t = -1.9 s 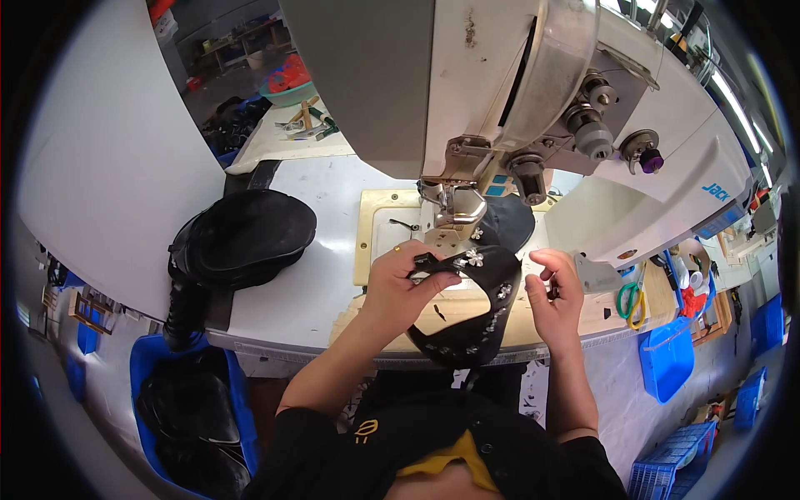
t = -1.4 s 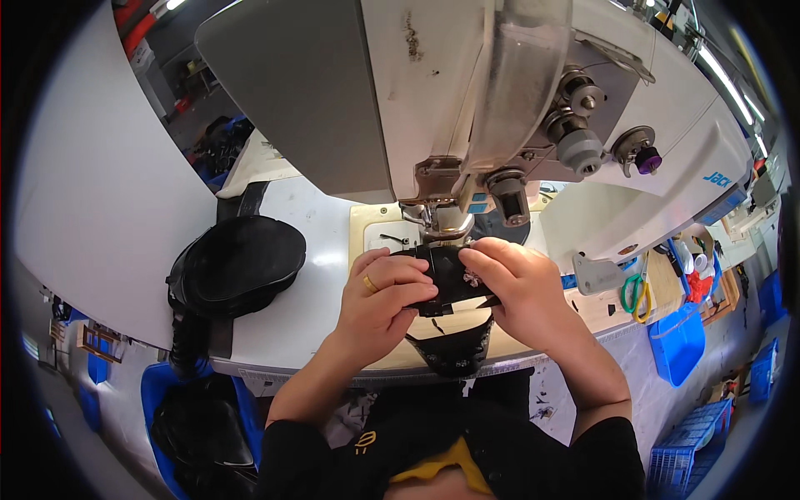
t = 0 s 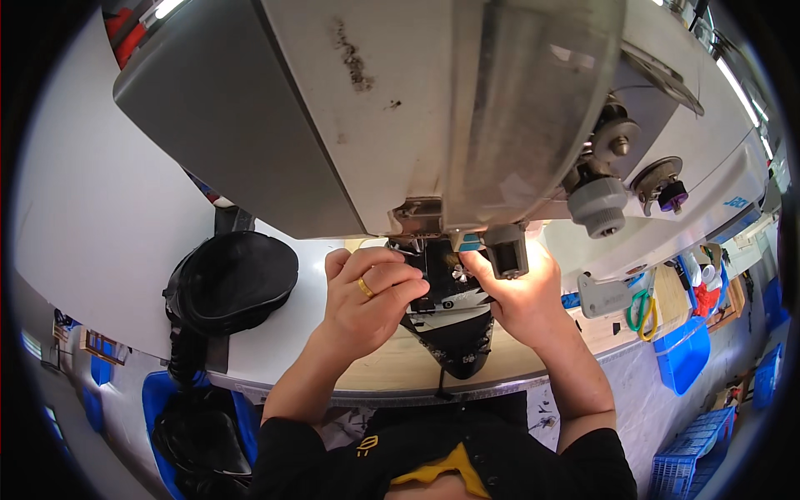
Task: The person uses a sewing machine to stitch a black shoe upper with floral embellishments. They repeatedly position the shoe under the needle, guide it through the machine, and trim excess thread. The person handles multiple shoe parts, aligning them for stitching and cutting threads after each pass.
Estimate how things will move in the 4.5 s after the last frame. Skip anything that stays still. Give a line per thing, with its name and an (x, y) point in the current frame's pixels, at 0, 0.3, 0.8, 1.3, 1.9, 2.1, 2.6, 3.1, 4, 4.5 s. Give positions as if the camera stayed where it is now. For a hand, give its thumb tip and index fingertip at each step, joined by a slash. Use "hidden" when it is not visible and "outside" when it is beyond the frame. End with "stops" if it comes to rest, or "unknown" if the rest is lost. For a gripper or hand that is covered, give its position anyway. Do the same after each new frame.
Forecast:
black shoe upper with silver flowers: (450, 306) (451, 305) (456, 307) (456, 307) (453, 306) (453, 306) (445, 299) (409, 278) (405, 278) (403, 274)
small black thread snips: (486, 300) (488, 292) (486, 282) (486, 266) hidden hidden hidden (465, 298) (460, 306) (464, 301)
left hand: (409, 292)/(423, 285) (414, 285)/(424, 281) (408, 285)/(420, 274) (416, 279)/(418, 265) (420, 277)/(417, 259) (419, 278)/(415, 257) (397, 185)/(404, 173) (383, 257)/(375, 248) (379, 245)/(372, 242) (361, 240)/(350, 219)
right hand: (490, 283)/(468, 251) (492, 277)/(470, 244) (492, 266)/(473, 244) (494, 257)/(477, 242) (487, 251)/(472, 229) (485, 253)/(472, 232) (487, 250)/(476, 233) (457, 287)/(448, 265) (448, 282)/(436, 262) (448, 284)/(442, 258)

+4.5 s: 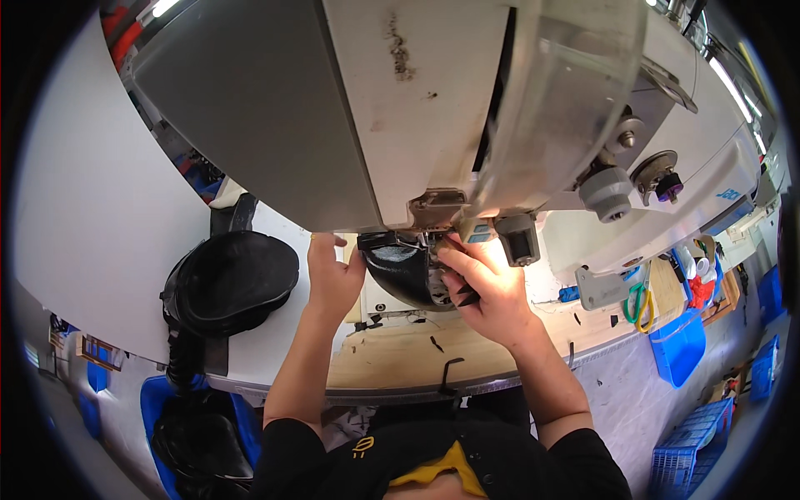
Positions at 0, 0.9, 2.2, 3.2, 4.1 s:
black shoe upper with silver flowers: (405, 270) (464, 271) (464, 267) (450, 264) (454, 251)
small black thread snips: (466, 295) (543, 301) hidden (489, 291) hidden
left hand: (362, 237)/(350, 217) (419, 300)/(429, 285) (416, 293)/(430, 285) (415, 287)/(427, 275) (408, 274)/(425, 260)
right hand: (450, 279)/(444, 254) (519, 295)/(521, 257) (763, 210)/(774, 193) (493, 277)/(468, 244) (492, 260)/(475, 235)

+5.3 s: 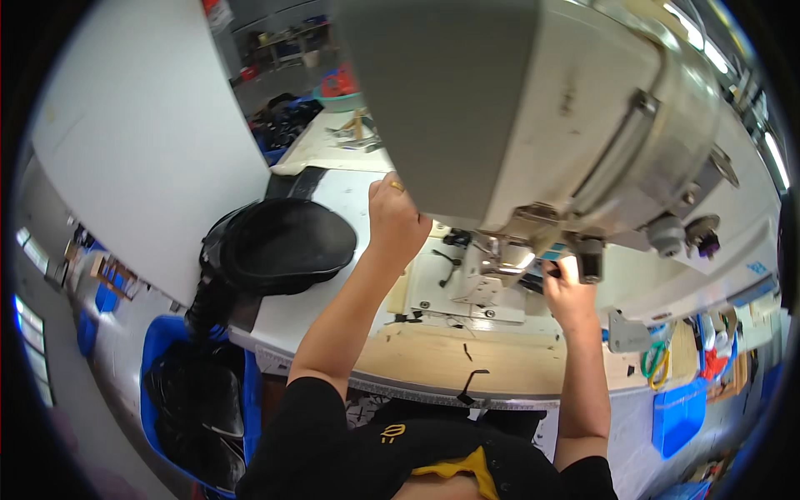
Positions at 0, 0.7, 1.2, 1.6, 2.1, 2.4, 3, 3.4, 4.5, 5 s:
black shoe upper with silver flowers: hidden (557, 270) (568, 263) (597, 343) (495, 359) (474, 368) (477, 368) (482, 371) (483, 388) (497, 356)
small black thread snips: (552, 270) (550, 322) (559, 330) (567, 338) (581, 352) (521, 349) (518, 384) (535, 369) (519, 413) (535, 387)
left hand: (428, 193)/(429, 182) (242, 239)/(238, 222) (324, 241)/(315, 222) (530, 356)/(520, 279) (477, 321)/(479, 300) (481, 347)/(482, 330) (473, 354)/(475, 343) (486, 366)/(477, 349) (472, 377)/(488, 371) (456, 356)/(467, 363)
right hand: (542, 271)/(547, 254) (544, 308)/(539, 296) (535, 258)/(541, 252) (633, 334)/(636, 321) (542, 338)/(564, 309) (500, 347)/(499, 331) (508, 363)/(507, 340) (508, 359)/(506, 346) (497, 403)/(502, 373) (528, 366)/(530, 346)

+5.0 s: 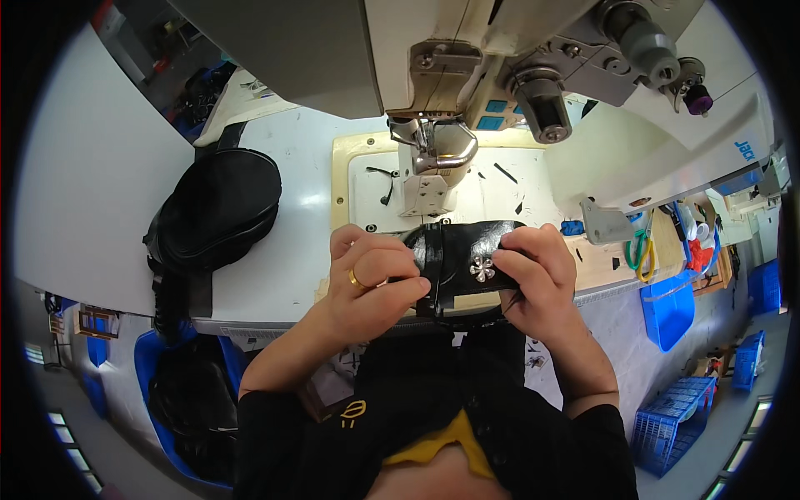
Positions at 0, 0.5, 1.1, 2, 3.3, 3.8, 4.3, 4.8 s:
black shoe upper with silver flowers: (460, 269) (471, 241) (464, 210) (466, 213) (474, 228) (474, 228) (448, 210) (416, 192)
small black thread snips: (515, 297) (518, 278) (507, 227) (503, 210) (498, 177) (499, 173) (502, 174) (476, 200)
left hand: (414, 279)/(425, 285) (425, 253)/(434, 253) (402, 199)/(427, 198) (407, 193)/(427, 184) (422, 174)/(419, 166) (410, 167)/(405, 161) (391, 119)/(389, 105) (377, 157)/(362, 161)
right hand: (500, 273)/(496, 250) (508, 244)/(497, 223) (500, 213)/(483, 180) (501, 195)/(482, 161) (502, 170)/(496, 162) (500, 166)/(496, 159) (483, 163)/(482, 149) (458, 175)/(447, 158)

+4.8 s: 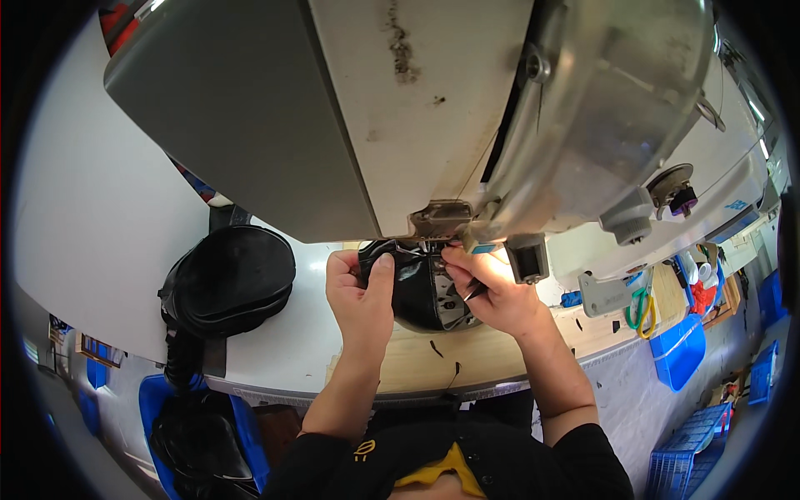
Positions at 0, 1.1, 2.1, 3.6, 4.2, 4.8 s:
black shoe upper with silver flowers: (420, 285) (414, 283) (436, 275) (440, 252) (442, 248) (254, 254)
small black thread snips: (475, 291) (470, 285) (462, 325) (484, 283) (485, 275) (509, 283)
left hand: (384, 252)/(371, 255) (388, 244)/(390, 227) (416, 307)/(428, 299) (408, 262)/(413, 259) (396, 246)/(398, 244) (203, 275)/(195, 262)
right hand: (459, 267)/(448, 253) (457, 280)/(455, 263) (463, 300)/(447, 279) (496, 272)/(467, 242) (496, 263)/(467, 235) (504, 265)/(489, 245)

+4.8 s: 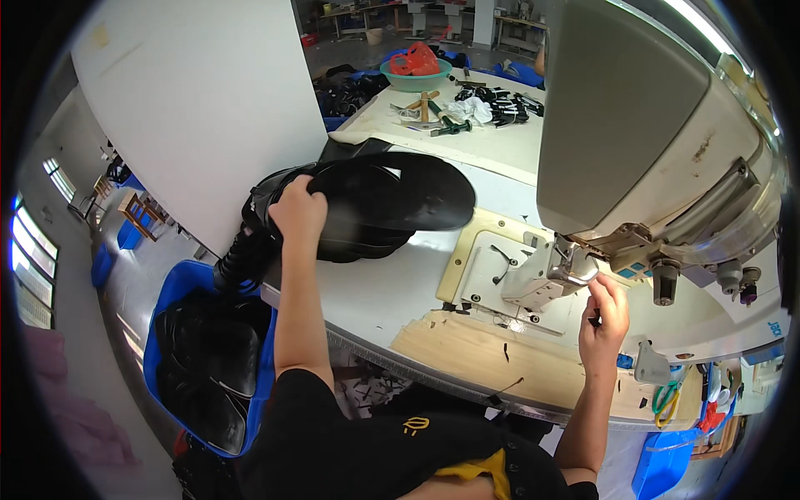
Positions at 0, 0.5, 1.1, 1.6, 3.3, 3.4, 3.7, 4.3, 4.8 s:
black shoe upper with silver flowers: (381, 195) (351, 195) stops
black shoe upper with silver flowers: hidden hidden hidden hidden (439, 316) (436, 317) (427, 346) (460, 384) (460, 362)
black shoe upper with gray lining: hidden hidden hidden hidden (496, 289) (495, 289) (487, 303) (541, 355) (555, 357)
small black thread snips: (595, 319) (577, 341) (545, 330) (530, 329) (572, 333) (575, 333) (541, 331) (560, 319) hidden
left hand: (312, 192)/(307, 177) (283, 188)/(283, 165) (555, 218)/(567, 189) (558, 211)/(561, 191) (424, 378)/(438, 373) (424, 381)/(437, 375) (439, 335)/(440, 297) (428, 316)/(432, 289) (406, 304)/(421, 283)
right hand: (596, 302)/(595, 279) (575, 334)/(576, 317) (544, 334)/(552, 320) (533, 332)/(540, 325) (563, 328)/(562, 319) (564, 326)/(564, 318) (518, 345)/(538, 309) (564, 318)/(555, 298) (406, 359)/(411, 334)

